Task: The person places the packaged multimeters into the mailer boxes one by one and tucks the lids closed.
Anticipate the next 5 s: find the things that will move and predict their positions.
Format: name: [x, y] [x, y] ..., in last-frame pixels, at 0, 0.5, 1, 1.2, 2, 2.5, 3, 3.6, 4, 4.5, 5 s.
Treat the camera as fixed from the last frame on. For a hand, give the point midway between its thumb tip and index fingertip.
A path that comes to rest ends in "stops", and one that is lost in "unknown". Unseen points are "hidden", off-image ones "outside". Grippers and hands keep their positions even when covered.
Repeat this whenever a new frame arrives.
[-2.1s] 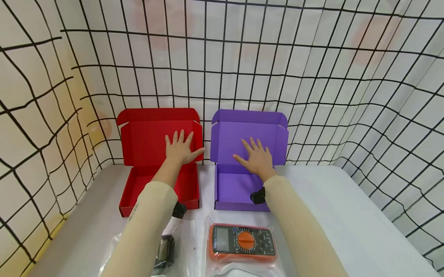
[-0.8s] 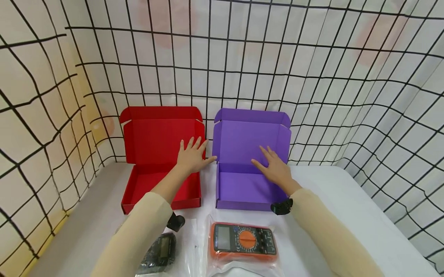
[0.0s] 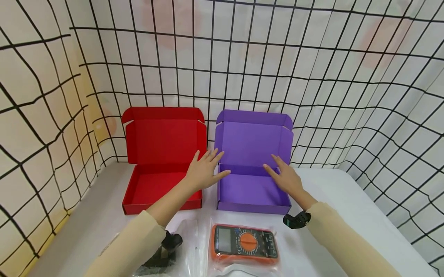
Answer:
left hand: [230, 162] [232, 170] [235, 178] [235, 182] [236, 195] [239, 202] [246, 228] [247, 239] [245, 242] [241, 247] [241, 248]
right hand: [272, 161] [278, 167] [281, 171] [282, 173] [284, 180] [286, 183] stops

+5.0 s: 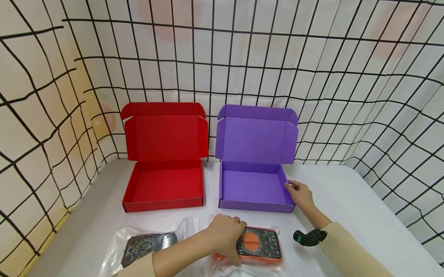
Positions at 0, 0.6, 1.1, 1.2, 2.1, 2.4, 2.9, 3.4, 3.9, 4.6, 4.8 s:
orange multimeter in clear plastic bag: [248, 244] [248, 244] [248, 243] [248, 243] [253, 221] [252, 220] [255, 212] [255, 190] [255, 184] [257, 176] [256, 174]
left hand: [243, 248] [246, 247] [247, 246] [247, 245] [252, 222] [252, 220] [254, 213] [255, 194] [255, 187] [256, 177] [256, 177]

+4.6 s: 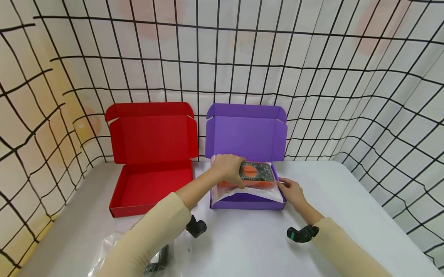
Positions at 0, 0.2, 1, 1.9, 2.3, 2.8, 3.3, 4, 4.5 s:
left hand: [247, 176] [246, 175] [250, 177] [247, 179] [246, 178] [242, 171] [234, 161] [208, 143] [209, 141]
right hand: [280, 181] [280, 181] [280, 180] [280, 180] [280, 180] [280, 180] [280, 180] [287, 162] [289, 150]

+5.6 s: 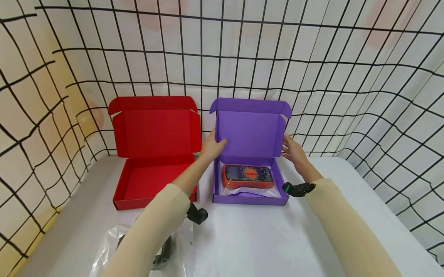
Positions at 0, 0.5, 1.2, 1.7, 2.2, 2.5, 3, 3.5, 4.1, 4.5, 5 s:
purple mailer box: [249, 158] [249, 159] [250, 160] [250, 161] [249, 162] [250, 163] [250, 166] [250, 167] [250, 174] [250, 177] [250, 179]
left hand: [223, 133] [219, 137] [215, 143] [214, 148] [214, 150] [214, 149] [213, 152] [216, 154] [219, 160] [220, 163] [221, 166]
right hand: [287, 135] [288, 141] [291, 148] [292, 152] [293, 154] [295, 154] [296, 158] [295, 160] [291, 165] [290, 170] [288, 171]

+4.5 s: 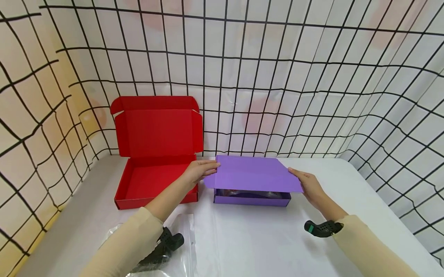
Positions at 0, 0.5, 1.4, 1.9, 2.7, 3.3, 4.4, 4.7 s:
left hand: [221, 164] [222, 166] [223, 173] [224, 175] [221, 192] [222, 197] stops
right hand: [292, 171] [290, 172] [288, 178] [288, 180] [293, 192] [294, 197] stops

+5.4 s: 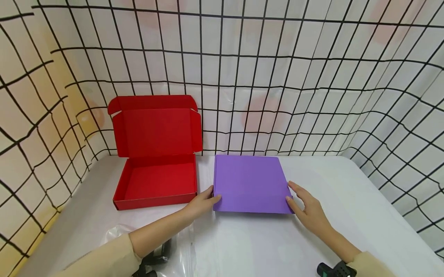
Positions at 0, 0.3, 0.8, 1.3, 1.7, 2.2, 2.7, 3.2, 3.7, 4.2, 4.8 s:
right hand: [290, 191] [286, 192] [286, 193] [286, 195] stops

